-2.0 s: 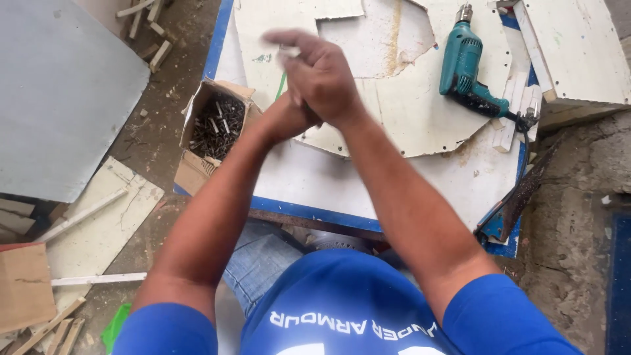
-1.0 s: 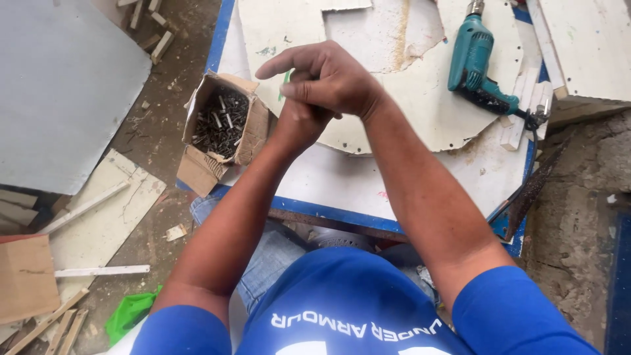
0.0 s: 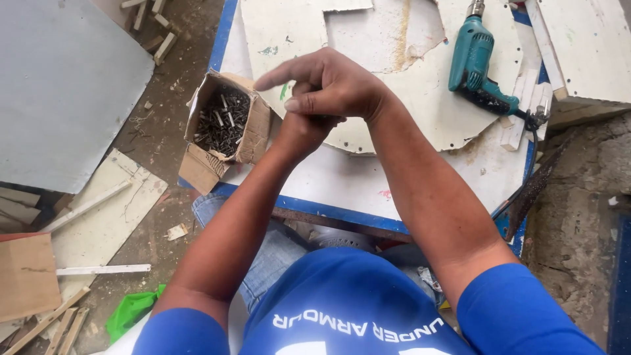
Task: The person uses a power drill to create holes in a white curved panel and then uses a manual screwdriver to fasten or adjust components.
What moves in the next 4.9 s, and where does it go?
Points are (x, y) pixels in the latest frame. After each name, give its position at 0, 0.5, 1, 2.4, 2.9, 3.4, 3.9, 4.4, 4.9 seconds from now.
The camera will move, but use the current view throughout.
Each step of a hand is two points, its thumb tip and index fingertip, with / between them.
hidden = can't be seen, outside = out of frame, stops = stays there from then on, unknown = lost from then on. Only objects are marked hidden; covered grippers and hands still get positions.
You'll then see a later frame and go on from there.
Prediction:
left hand: (328, 105)/(323, 117) (325, 112)/(316, 122) (324, 110)/(312, 120) (335, 121)/(321, 123) (331, 125)/(326, 132) (328, 116)/(323, 124) (327, 115)/(322, 124) (336, 114)/(329, 124) (302, 136)/(296, 143)
right hand: (287, 108)/(258, 87) (296, 121)/(263, 72) (290, 108)/(258, 84) (332, 64)/(317, 40) (313, 76)/(292, 60) (287, 89)/(267, 79) (279, 99)/(254, 83) (285, 96)/(260, 81) (293, 62)/(277, 54)

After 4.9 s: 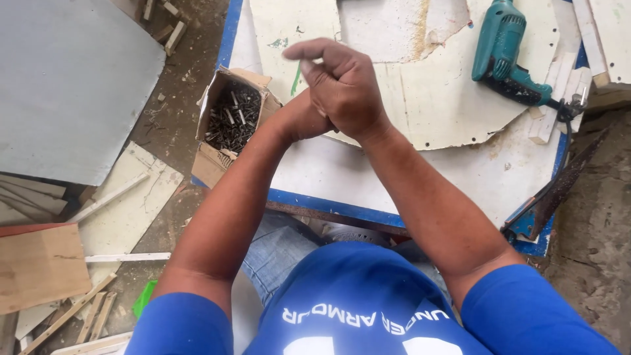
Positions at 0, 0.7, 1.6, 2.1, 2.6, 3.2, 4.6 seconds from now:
left hand: (315, 133)/(309, 141) (299, 167)/(295, 173) (346, 105)/(342, 109) (376, 111)/(369, 121) (391, 120)/(383, 131) (396, 122)/(391, 125) (389, 131)/(381, 134)
right hand: (305, 62)/(287, 55) (294, 56)/(276, 45) (304, 63)/(286, 64) (345, 55)/(328, 53) (389, 73)/(374, 71) (386, 77)/(364, 65) (381, 81)/(360, 75)

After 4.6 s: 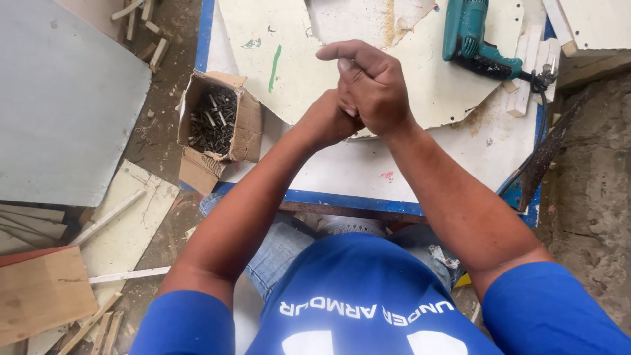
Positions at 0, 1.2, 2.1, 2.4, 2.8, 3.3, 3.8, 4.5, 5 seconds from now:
left hand: (364, 114)/(357, 118) (371, 115)/(378, 110) (365, 98)/(354, 101) (364, 103)/(354, 106) (383, 113)/(374, 119) (391, 104)/(373, 113) (372, 111)/(369, 115) (380, 118)/(380, 121) (381, 122)/(380, 123)
right hand: (340, 60)/(320, 56) (372, 50)/(355, 37) (348, 62)/(328, 52) (346, 53)/(325, 47) (370, 62)/(348, 59) (363, 63)/(341, 63) (367, 57)/(346, 52) (367, 72)/(347, 73) (384, 57)/(368, 45)

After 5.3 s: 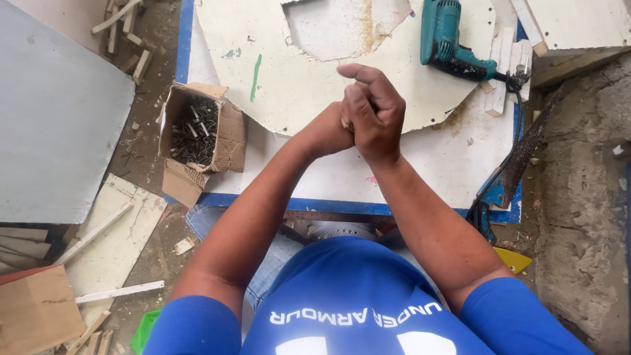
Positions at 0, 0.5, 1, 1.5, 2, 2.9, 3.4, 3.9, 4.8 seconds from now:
green-handled screwdriver: hidden (457, 164) (424, 164) (401, 170) (397, 162) (394, 205) (392, 207) (391, 168) (391, 174)
left hand: (364, 140)/(372, 118) (350, 170)/(338, 128) (321, 148)/(313, 120) (318, 145)/(313, 117) (318, 161)/(313, 120) (323, 207)/(320, 171) (325, 200)/(323, 167) (324, 161)/(320, 125) (320, 159)/(317, 124)
right hand: (350, 86)/(339, 72) (468, 135)/(467, 120) (477, 155)/(472, 152) (420, 179)/(431, 161) (409, 166)/(414, 158) (391, 227)/(407, 201) (390, 227)/(405, 202) (394, 179)/(404, 163) (467, 231)/(489, 217)

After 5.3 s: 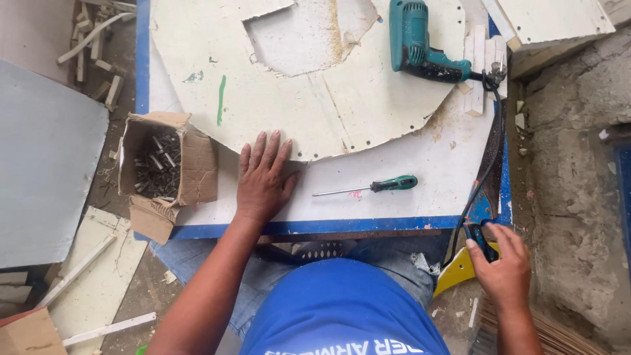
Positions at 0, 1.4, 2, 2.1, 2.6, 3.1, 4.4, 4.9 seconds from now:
teal power drill: (414, 47) (402, 44) (396, 45) stops
short white wooden block: hidden hidden hidden hidden hidden hidden (512, 91) (400, 206)
left hand: (295, 176)/(289, 142) (292, 172)/(290, 141) (291, 172)/(290, 142) (291, 172)/(290, 142) (291, 172)/(290, 141) (291, 171)/(289, 142) (293, 172)/(290, 143) (311, 171)/(307, 147)
right hand: (470, 244)/(489, 223) (464, 82)/(465, 51) (466, 89)/(482, 27) (461, 93)/(473, 25) (454, 89)/(468, 30) (457, 93)/(472, 42) (533, 49)/(517, 62) (382, 186)/(396, 160)

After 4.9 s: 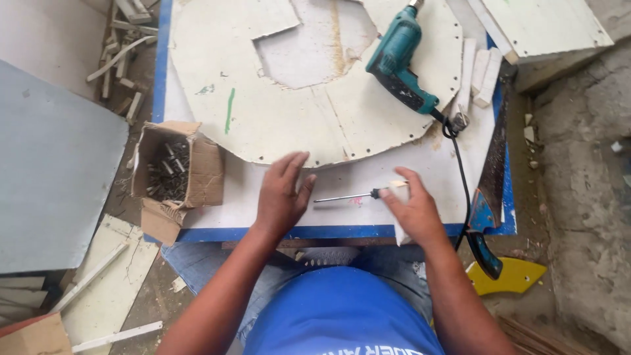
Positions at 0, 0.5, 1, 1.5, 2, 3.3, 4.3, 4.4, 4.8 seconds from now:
green-handled screwdriver: (373, 194) (414, 195) (477, 174) (470, 163) stops
teal power drill: (393, 59) (393, 59) (393, 59) (393, 59) (393, 59) (393, 59) (405, 50) (407, 44) (390, 36)
short white wooden block: (400, 212) (428, 201) (490, 191) (430, 191) (389, 198) stops
left hand: (313, 176)/(309, 154) (346, 209)/(340, 183) (325, 213)/(322, 188) (316, 215)/(316, 195) (237, 140)/(222, 117) (199, 80)/(185, 83) (180, 58)/(170, 62) (182, 65)/(170, 69) (168, 95)/(158, 99)
right hand: (382, 191)/(396, 167) (422, 206)/(414, 189) (479, 163)/(487, 155) (432, 164)/(438, 156) (384, 171)/(400, 163) (418, 133)/(430, 124) (417, 109)/(414, 108) (423, 106)/(421, 105) (414, 101)/(420, 96)

